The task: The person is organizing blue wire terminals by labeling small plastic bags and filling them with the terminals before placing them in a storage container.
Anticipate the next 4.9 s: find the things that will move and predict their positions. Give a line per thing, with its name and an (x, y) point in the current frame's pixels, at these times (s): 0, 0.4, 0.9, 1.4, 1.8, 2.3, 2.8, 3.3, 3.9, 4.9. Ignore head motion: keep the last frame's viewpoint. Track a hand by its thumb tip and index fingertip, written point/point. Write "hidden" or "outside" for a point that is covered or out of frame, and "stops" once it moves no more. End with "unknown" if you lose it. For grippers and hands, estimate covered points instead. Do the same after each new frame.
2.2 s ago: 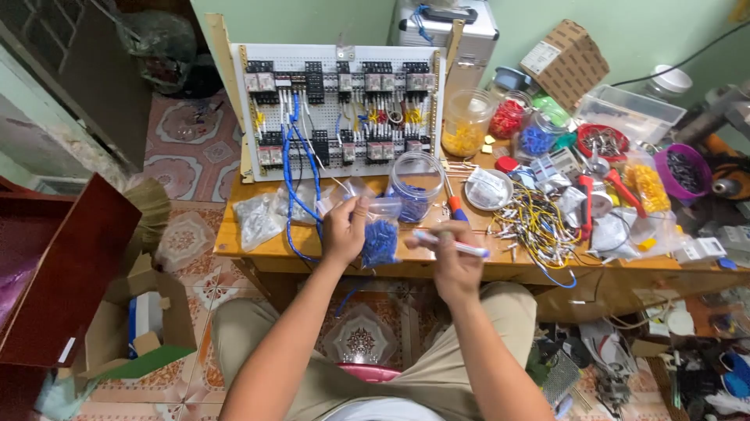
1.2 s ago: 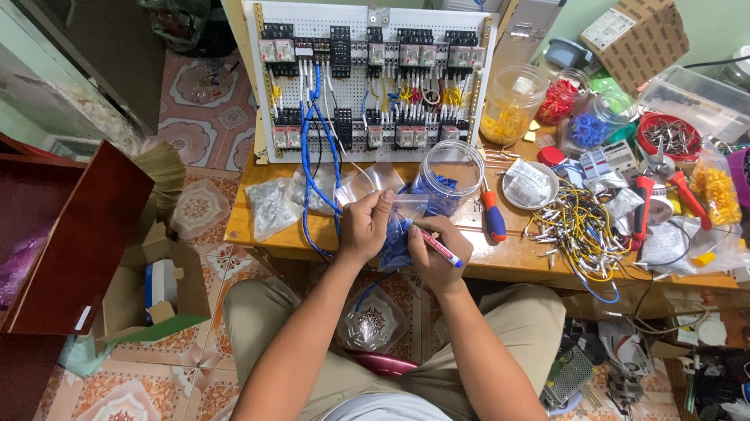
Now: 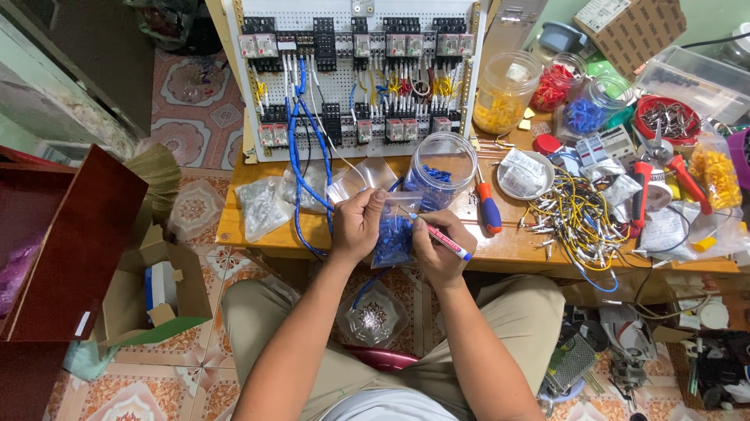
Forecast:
small zip bag of blue terminals: (395, 232) (395, 233) (410, 278) outside outside outside (432, 333) (456, 314) (741, 208) hidden
white marker with blue cap: (444, 239) (447, 240) (527, 268) (522, 287) (481, 312) (478, 314) (521, 227) (509, 228) (511, 222) (511, 222)
left hand: (377, 194)/(387, 203) (376, 196)/(388, 205) (395, 252)/(404, 262) (448, 367)/(434, 351) (435, 386)/(418, 383) (463, 393)/(443, 374) (388, 275)/(406, 289) (398, 253)/(403, 251) (411, 299)/(416, 275) (133, 304)/(136, 296)
right hand: (417, 216)/(420, 218) (425, 213)/(425, 217) (501, 253)/(505, 248) (504, 311)/(491, 291) (478, 355)/(459, 337) (452, 336)/(458, 340) (524, 228)/(525, 212) (541, 258)/(535, 259) (715, 233)/(691, 221) (642, 262)/(649, 247)

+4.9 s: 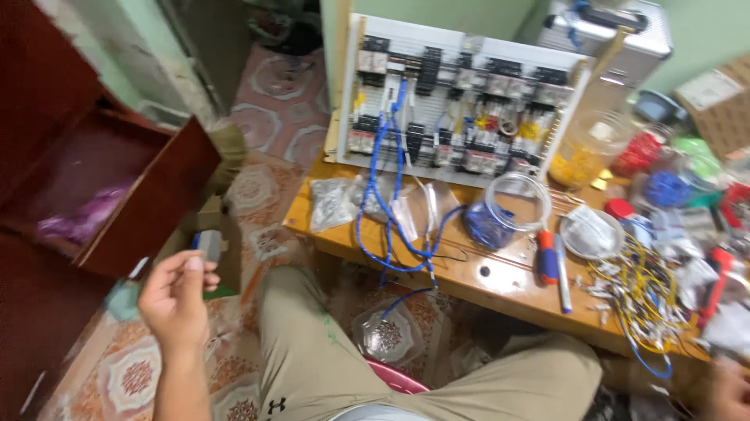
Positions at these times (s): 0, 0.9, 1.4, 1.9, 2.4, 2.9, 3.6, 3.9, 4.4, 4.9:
small clear zip bag: (424, 209) (425, 210) (449, 203) (459, 285) (449, 343) (426, 317) (448, 238) (438, 240) (442, 246) (447, 254)
left hand: (202, 259)/(205, 253) (417, 224)/(420, 200) (440, 191)/(437, 195) (446, 294)/(450, 276) (435, 333)/(426, 335) (431, 324)/(403, 327) (448, 267)/(441, 245) (441, 258)/(431, 239) (445, 268)/(433, 248) (448, 271)/(440, 260)
right hand: (701, 363)/(713, 349) (530, 378)/(530, 367) (507, 341)/(506, 328) (456, 290)/(474, 305) (446, 340)/(456, 337) (432, 323)/(445, 327) (446, 243)/(449, 245) (438, 246)/(435, 245) (440, 251)/(436, 253) (441, 253)/(439, 260)

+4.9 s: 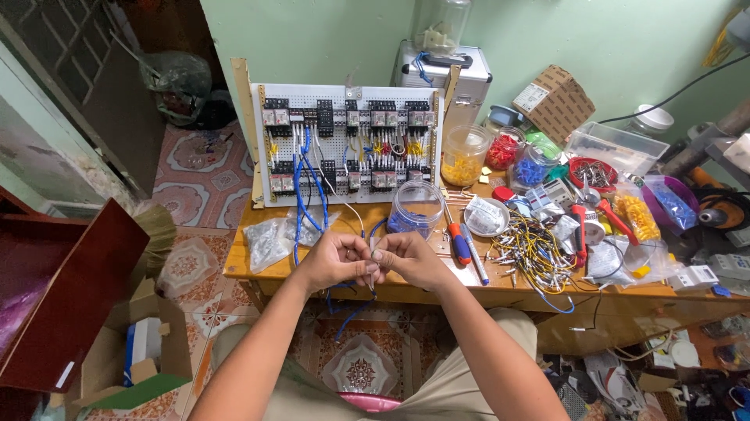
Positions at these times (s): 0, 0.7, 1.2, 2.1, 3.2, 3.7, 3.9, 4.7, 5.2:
small clear zip bag: (373, 254) (374, 258) (373, 261) (373, 263) (375, 243) (377, 238) (373, 245) (372, 270) (365, 253)
left hand: (378, 268)/(370, 262) (382, 271)/(371, 267) (379, 262)/(372, 266) (378, 263)/(371, 271) (373, 254)/(371, 267) (375, 259)/(370, 279) (372, 256)/(367, 277) (370, 267)/(371, 283) (365, 258)/(360, 274)
right hand: (368, 254)/(369, 262) (371, 257)/(372, 265) (359, 282)/(364, 268) (366, 279)/(367, 270) (373, 267)/(376, 267) (376, 267)/(383, 271) (377, 262)/(380, 269) (374, 274)/(379, 291) (376, 266)/(383, 269)

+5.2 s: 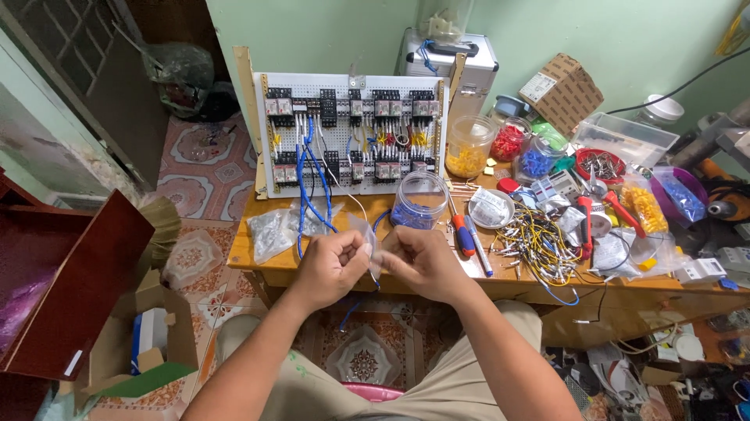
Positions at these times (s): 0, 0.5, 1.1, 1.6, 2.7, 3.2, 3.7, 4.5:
small clear zip bag: (368, 243) (375, 241) (361, 265) (361, 266) (357, 275) (365, 229) (382, 216) (407, 204)
clear plastic jar for blue terminals: (420, 202) (420, 202) (420, 202) (420, 202) (420, 202) (419, 204) (424, 193) (435, 171)
left hand: (369, 249)/(363, 265) (391, 282)/(377, 209) (385, 275)/(391, 243) (385, 289)/(386, 256) (383, 300)/(384, 273) (391, 239)/(371, 210) (395, 231)/(382, 206) (425, 218)/(403, 196)
right hand: (379, 257)/(387, 259) (389, 247)/(388, 243) (393, 267)/(354, 258) (392, 287)/(358, 276) (381, 299)/(381, 300) (407, 226)/(447, 173) (428, 217)/(420, 164) (451, 191)/(411, 162)

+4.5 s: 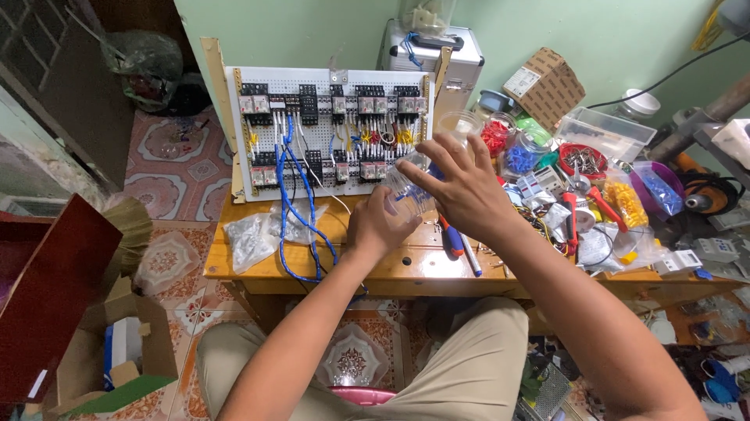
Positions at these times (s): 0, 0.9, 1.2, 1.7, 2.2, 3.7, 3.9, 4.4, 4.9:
clear plastic jar for blue terminals: (427, 173) (431, 160) (434, 160) (434, 156) (433, 162) (428, 162) stops
left hand: (416, 221)/(392, 197) (428, 213)/(401, 194) (430, 211)/(401, 191) (431, 208)/(404, 188) (424, 211)/(402, 193) stops
right hand: (443, 193)/(401, 164) (454, 179)/(394, 165) (458, 180)/(396, 162) (462, 176)/(399, 159) (458, 182)/(397, 167) (448, 188)/(393, 175) (452, 182)/(395, 179) (452, 184)/(389, 181) (441, 192)/(386, 176)

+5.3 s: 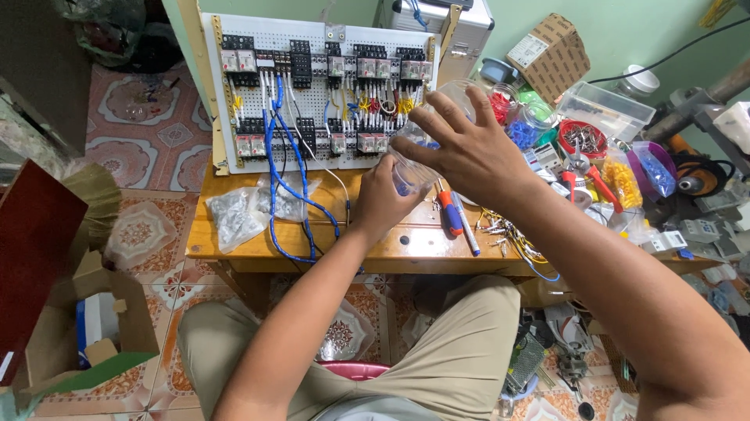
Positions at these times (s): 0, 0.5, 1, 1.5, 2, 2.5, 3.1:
small clear zip bag: (405, 181) (406, 182) (408, 183) (409, 183) (418, 180) (424, 178) (427, 177)
left hand: (428, 188)/(403, 165) (429, 189)/(404, 167) (429, 189)/(404, 171) (430, 187)/(405, 165) (435, 186)/(411, 152) (441, 181)/(415, 143) (442, 184)/(424, 180)
right hand: (460, 154)/(398, 146) (459, 159)/(398, 149) (455, 159)/(396, 154) (442, 165)/(392, 150) (437, 174)/(394, 146) (435, 168)/(393, 144) (450, 165)/(397, 141)

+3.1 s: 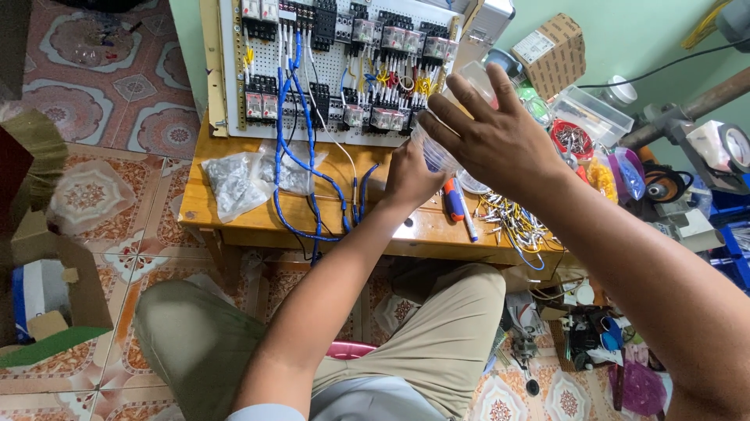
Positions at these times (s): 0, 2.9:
clear plastic jar for blue terminals: (458, 113) outside
right hand: (469, 147)/(420, 116) outside

